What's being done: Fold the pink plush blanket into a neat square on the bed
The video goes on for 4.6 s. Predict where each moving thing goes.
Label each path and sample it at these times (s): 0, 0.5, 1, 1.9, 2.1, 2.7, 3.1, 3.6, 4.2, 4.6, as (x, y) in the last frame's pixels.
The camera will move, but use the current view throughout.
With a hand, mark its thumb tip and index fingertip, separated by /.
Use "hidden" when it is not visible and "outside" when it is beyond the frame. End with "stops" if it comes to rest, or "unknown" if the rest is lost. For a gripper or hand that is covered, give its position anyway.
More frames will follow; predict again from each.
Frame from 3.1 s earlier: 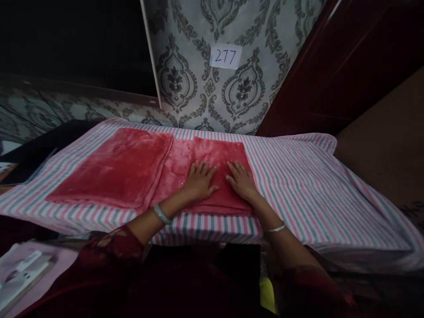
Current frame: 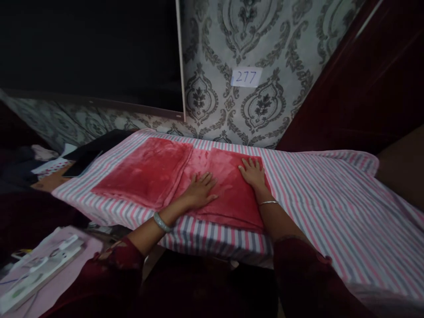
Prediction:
left hand: (216, 196)/(216, 181) (176, 188)/(171, 174) (166, 195)/(172, 182) (178, 184)/(174, 169) (179, 188)/(179, 174) (157, 163)/(155, 155) (156, 162)/(155, 154) (166, 145)/(165, 140) (168, 149)/(164, 144) (165, 163)/(165, 154)
right hand: (239, 165)/(243, 159) (218, 161)/(216, 154) unknown

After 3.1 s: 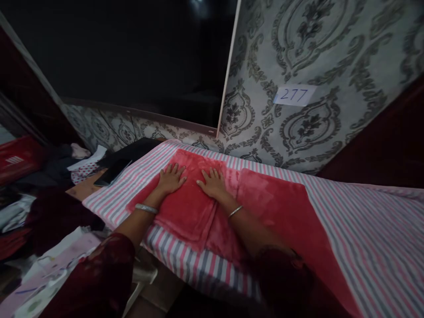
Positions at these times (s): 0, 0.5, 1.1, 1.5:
left hand: (185, 177)/(183, 167) (196, 158)/(195, 152) (196, 163)/(192, 155) (195, 179)/(195, 168)
right hand: (197, 181)/(203, 171) (213, 168)/(216, 161) (208, 171)/(216, 164) (197, 190)/(207, 175)

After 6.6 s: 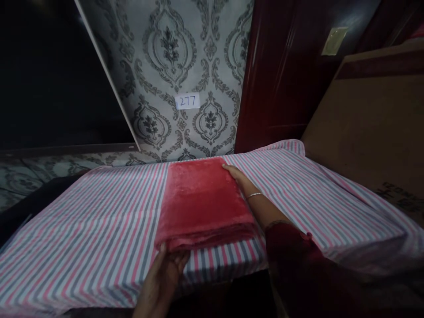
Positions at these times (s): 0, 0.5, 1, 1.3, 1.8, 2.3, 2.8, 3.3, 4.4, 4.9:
pink plush blanket: (202, 201) (199, 199) (191, 193) (191, 200) (194, 201) (195, 201) (191, 201) (190, 201) (189, 217) (192, 217)
left hand: (166, 240)/(174, 230) (188, 221)/(187, 215) (148, 180)/(146, 179) (151, 196)/(149, 198) (153, 226)/(150, 226) (159, 226)/(151, 230) (148, 219)/(143, 216) (158, 218)/(158, 212) (155, 186)/(152, 189) (157, 182)/(154, 183)
right hand: (220, 165)/(219, 169) (217, 164)/(214, 166) (239, 194)/(239, 191) (246, 199)/(242, 203) (236, 192)/(235, 193) (233, 190)/(230, 186) (234, 195)/(233, 184) (231, 196)/(230, 196) (223, 182)/(224, 184) (217, 178)/(221, 179)

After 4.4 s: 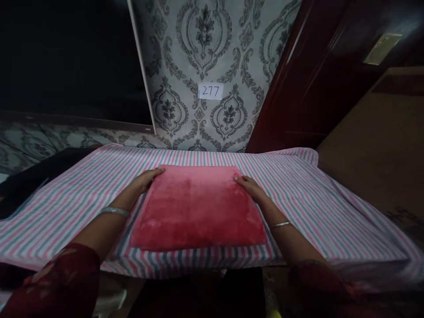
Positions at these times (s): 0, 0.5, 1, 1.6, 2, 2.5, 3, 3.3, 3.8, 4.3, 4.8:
pink plush blanket: (198, 205) (201, 206) (201, 184) stops
left hand: (167, 170)/(164, 172) (170, 166)/(166, 167) (171, 154)/(167, 156) (196, 170)/(188, 159) (196, 177)/(189, 165) (196, 174)/(191, 166) (206, 221)/(210, 202) (205, 223)/(211, 203) (202, 217)/(206, 199) (195, 231)/(196, 203) (192, 224)/(194, 200)
right hand: (233, 177)/(233, 180) (227, 172)/(230, 174) (229, 159)/(231, 159) (208, 167)/(210, 159) (207, 173)/(210, 165) (212, 171)/(210, 165) (198, 189)/(190, 180) (199, 168)/(195, 161) (193, 168)/(188, 161) (172, 175)/(165, 166) (172, 167)/(170, 158)

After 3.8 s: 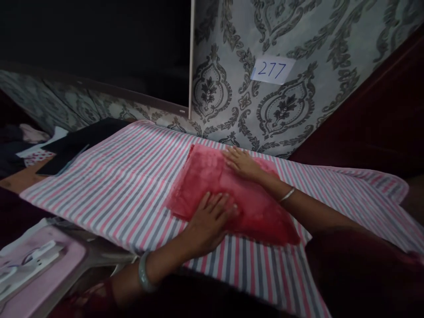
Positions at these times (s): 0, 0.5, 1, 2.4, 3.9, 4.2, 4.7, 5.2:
left hand: (226, 230)/(234, 209) (213, 237)/(220, 208) (211, 229)/(219, 205) (270, 170)/(270, 165) unknown
right hand: (223, 165)/(219, 154) (198, 166)/(193, 154) (200, 157)/(199, 146) (239, 215)/(235, 193) (218, 208)/(209, 191) (187, 213)/(176, 193) (188, 212)/(178, 193) (258, 175)/(243, 169)

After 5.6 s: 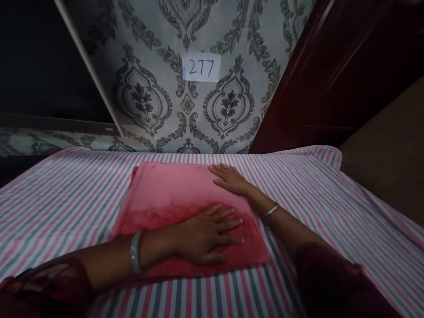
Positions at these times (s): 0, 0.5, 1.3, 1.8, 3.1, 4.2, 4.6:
pink plush blanket: (189, 216) (189, 216) (193, 212) (190, 223) (186, 234) stops
left hand: (226, 265)/(244, 242) (226, 261)/(244, 241) (126, 244)/(123, 218) (121, 243)/(124, 210) outside/(159, 291) (202, 274)/(222, 249) (208, 203)/(217, 185)
right hand: (212, 181)/(208, 169) (231, 157)/(229, 154) unknown

